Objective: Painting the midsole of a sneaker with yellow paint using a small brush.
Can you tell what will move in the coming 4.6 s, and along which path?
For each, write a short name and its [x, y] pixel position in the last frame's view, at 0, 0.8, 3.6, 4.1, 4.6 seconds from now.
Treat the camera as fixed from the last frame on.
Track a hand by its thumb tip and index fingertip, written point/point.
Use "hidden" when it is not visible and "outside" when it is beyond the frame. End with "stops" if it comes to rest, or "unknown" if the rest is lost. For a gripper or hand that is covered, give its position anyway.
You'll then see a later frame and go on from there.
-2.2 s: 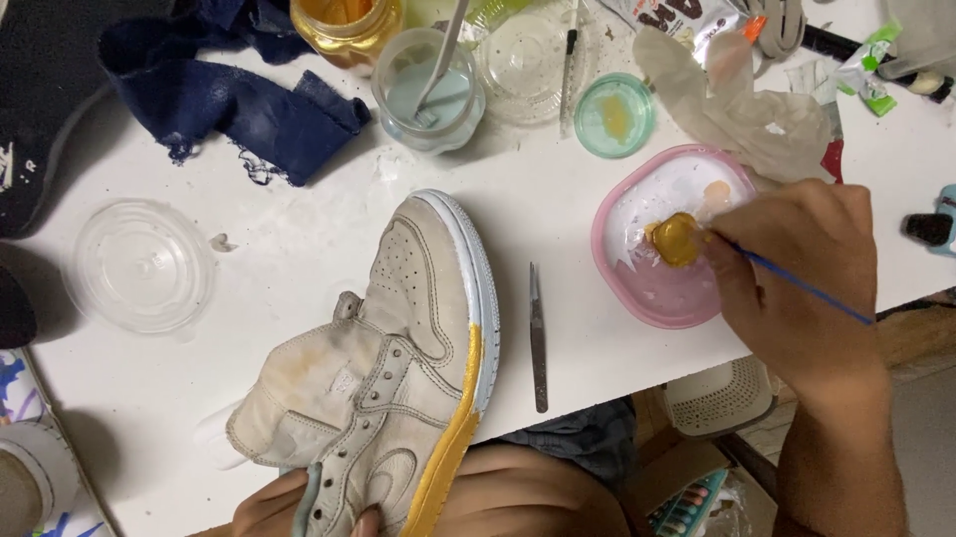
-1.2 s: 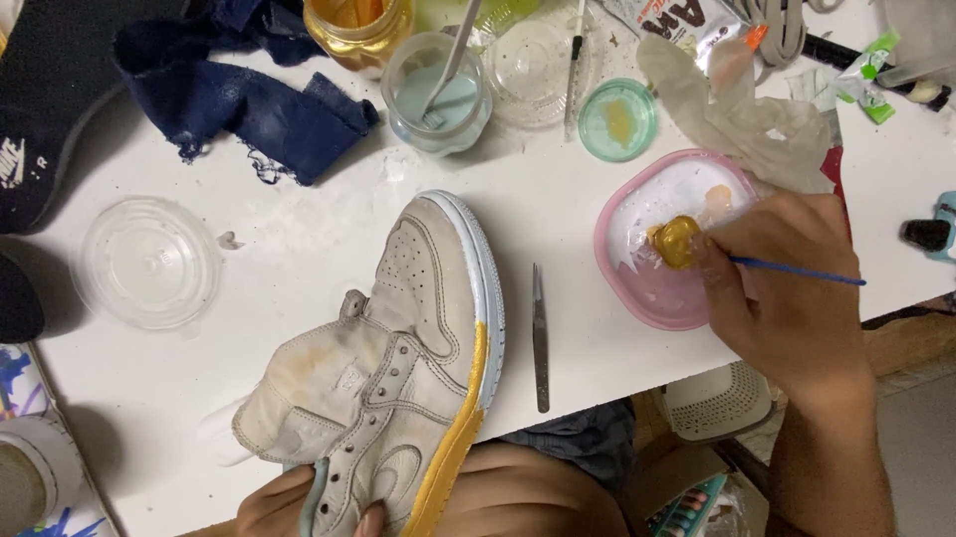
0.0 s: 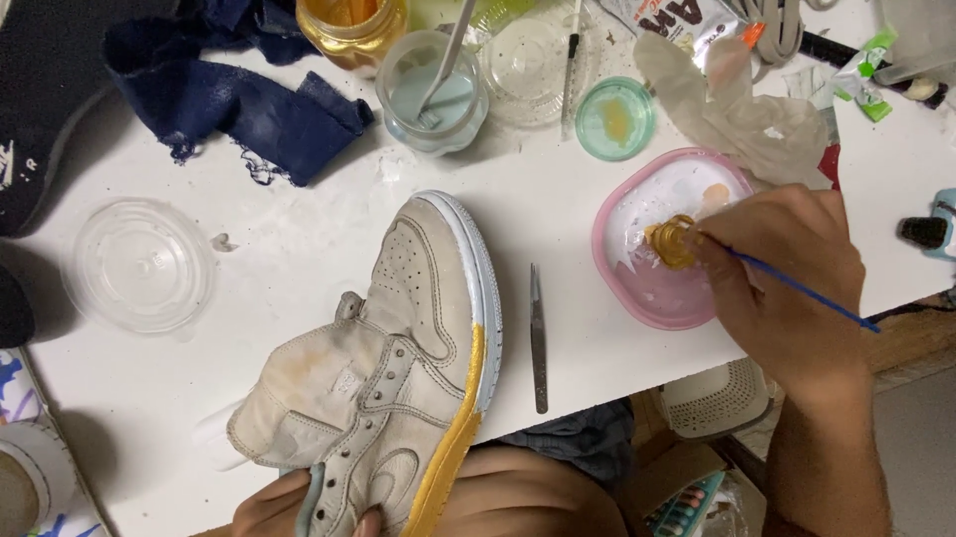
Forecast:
right hand: [694, 251]/[704, 250] [700, 250]/[706, 244] [700, 257]/[705, 252] [703, 251]/[709, 250] [744, 260]/[736, 260]

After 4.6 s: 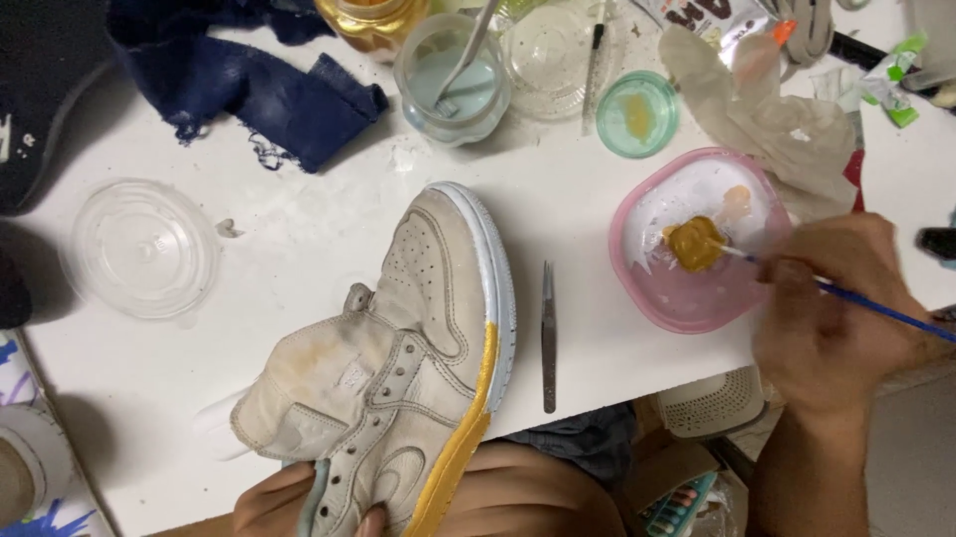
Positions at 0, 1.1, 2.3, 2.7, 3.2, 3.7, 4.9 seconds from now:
thin blue paintbrush: [836, 292] [657, 418] [642, 426] [618, 455] [611, 464] [602, 466] [610, 440]
right hand: [788, 265]/[780, 265] [597, 414]/[596, 397] [600, 434]/[603, 412] [587, 451]/[588, 431] [581, 453]/[587, 434] [577, 461]/[581, 439] [582, 457]/[591, 435]

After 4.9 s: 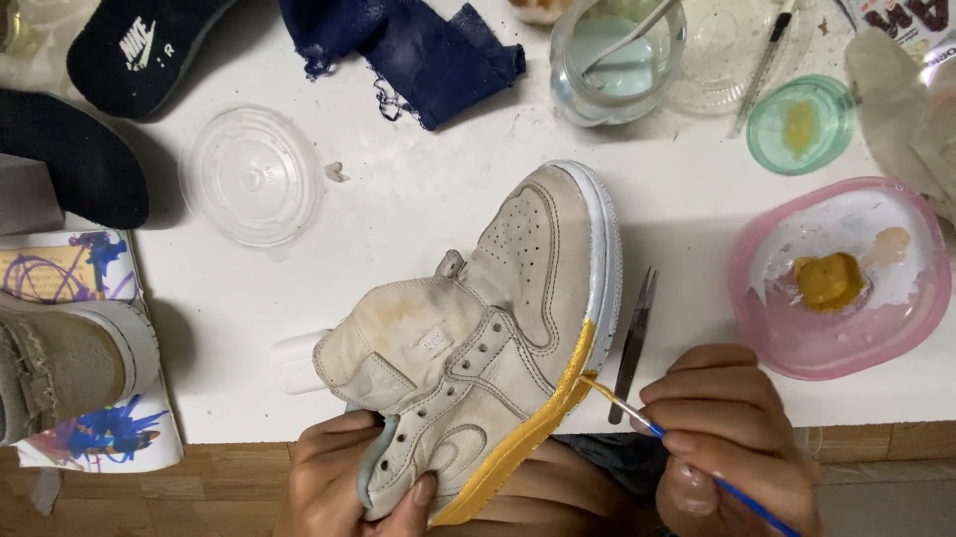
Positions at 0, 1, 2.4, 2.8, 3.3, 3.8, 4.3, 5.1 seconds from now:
thin blue paintbrush: [699, 467] [697, 477] [754, 440] [697, 479] [676, 481] [664, 485] [670, 483] [682, 479]
left hand: [428, 475]/[409, 488] [435, 471]/[421, 478] [435, 472]/[424, 443] [434, 471]/[426, 461] [432, 474]/[417, 486] [430, 477]/[418, 474] [427, 481]/[422, 460] [427, 478]/[421, 455]
right hand: [663, 477]/[676, 457] [673, 480]/[669, 449] [698, 439]/[695, 415] [680, 473]/[681, 445] [664, 483]/[666, 456] [665, 495]/[666, 465] [664, 489]/[661, 460] [665, 490]/[659, 460]

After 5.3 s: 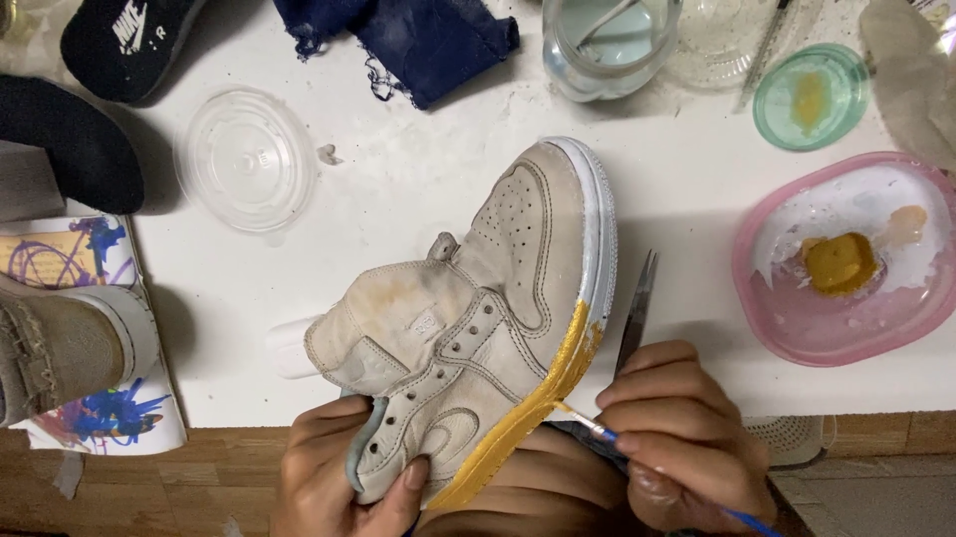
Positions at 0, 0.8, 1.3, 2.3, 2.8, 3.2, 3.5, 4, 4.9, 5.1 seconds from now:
thin blue paintbrush: [669, 470] [660, 471] [685, 465] [664, 471] [691, 461] [727, 442] [710, 454] [705, 461] [746, 438] [730, 454]
left hand: [418, 471]/[410, 455] [419, 467]/[407, 472] [423, 466]/[402, 482] [423, 462]/[410, 466] [424, 465]/[412, 461] [423, 462]/[415, 455] [422, 462]/[416, 454] [422, 463]/[415, 451] [421, 462]/[412, 455] [421, 462]/[416, 441]
right hand: [650, 471]/[652, 447] [644, 485]/[653, 451] [640, 473]/[645, 442] [623, 466]/[632, 439] [645, 452]/[654, 431] [664, 421]/[670, 405] [650, 430]/[661, 413] [663, 445]/[669, 423] [679, 430]/[678, 406] [665, 420]/[671, 404]

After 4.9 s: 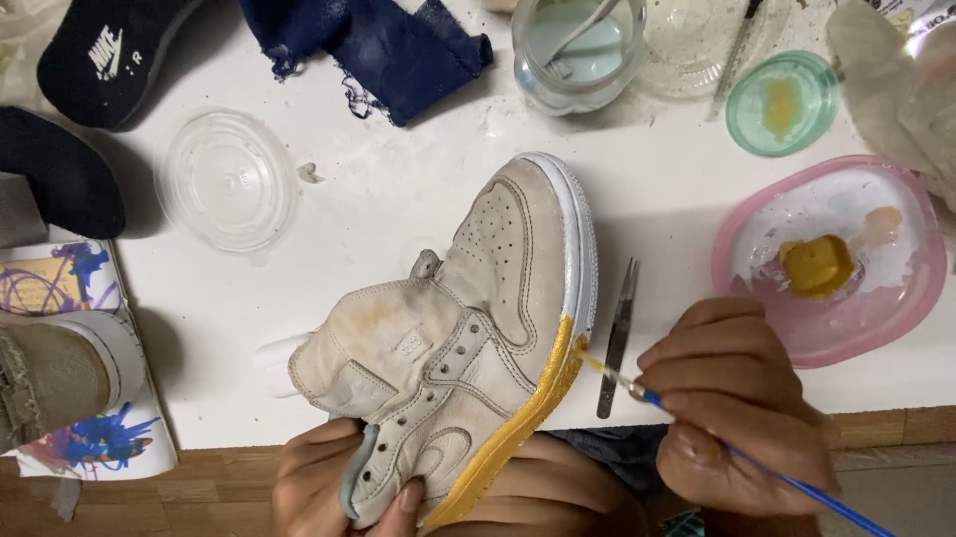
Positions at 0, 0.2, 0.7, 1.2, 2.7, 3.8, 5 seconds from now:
thin blue paintbrush: [729, 446] [715, 462] [722, 459] [703, 465] [685, 476] [723, 458] [640, 515]
left hand: [415, 479]/[407, 472] [415, 478]/[410, 457] [414, 479]/[408, 463] [415, 478]/[409, 461] [411, 485]/[403, 480] [411, 490]/[395, 506] [411, 491]/[383, 525]
right hand: [663, 440]/[663, 415] [650, 430]/[656, 413] [656, 435]/[661, 416] [635, 439]/[642, 423] [630, 483]/[636, 453] [625, 457]/[612, 437] [612, 527]/[632, 498]

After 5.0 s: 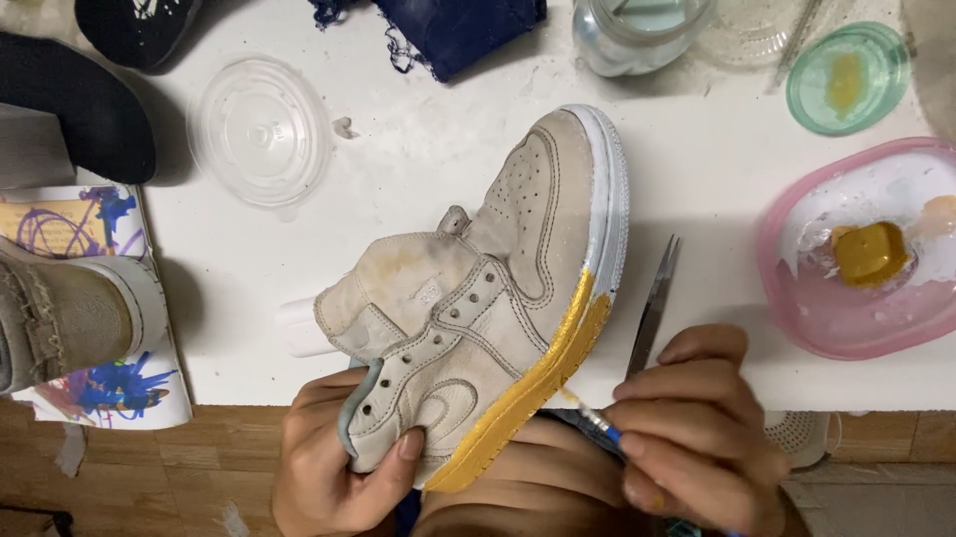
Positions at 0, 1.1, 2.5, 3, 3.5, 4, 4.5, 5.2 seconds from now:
thin blue paintbrush: [660, 471] [637, 481] [717, 389] [676, 341] [631, 482] [631, 485] [639, 480] [648, 482]
right hand: [628, 482]/[652, 454] [589, 489]/[608, 461] [599, 428]/[598, 405] [593, 369]/[597, 378] [618, 486]/[636, 457] [603, 495]/[621, 471] [598, 489]/[617, 466] [594, 487]/[606, 460]

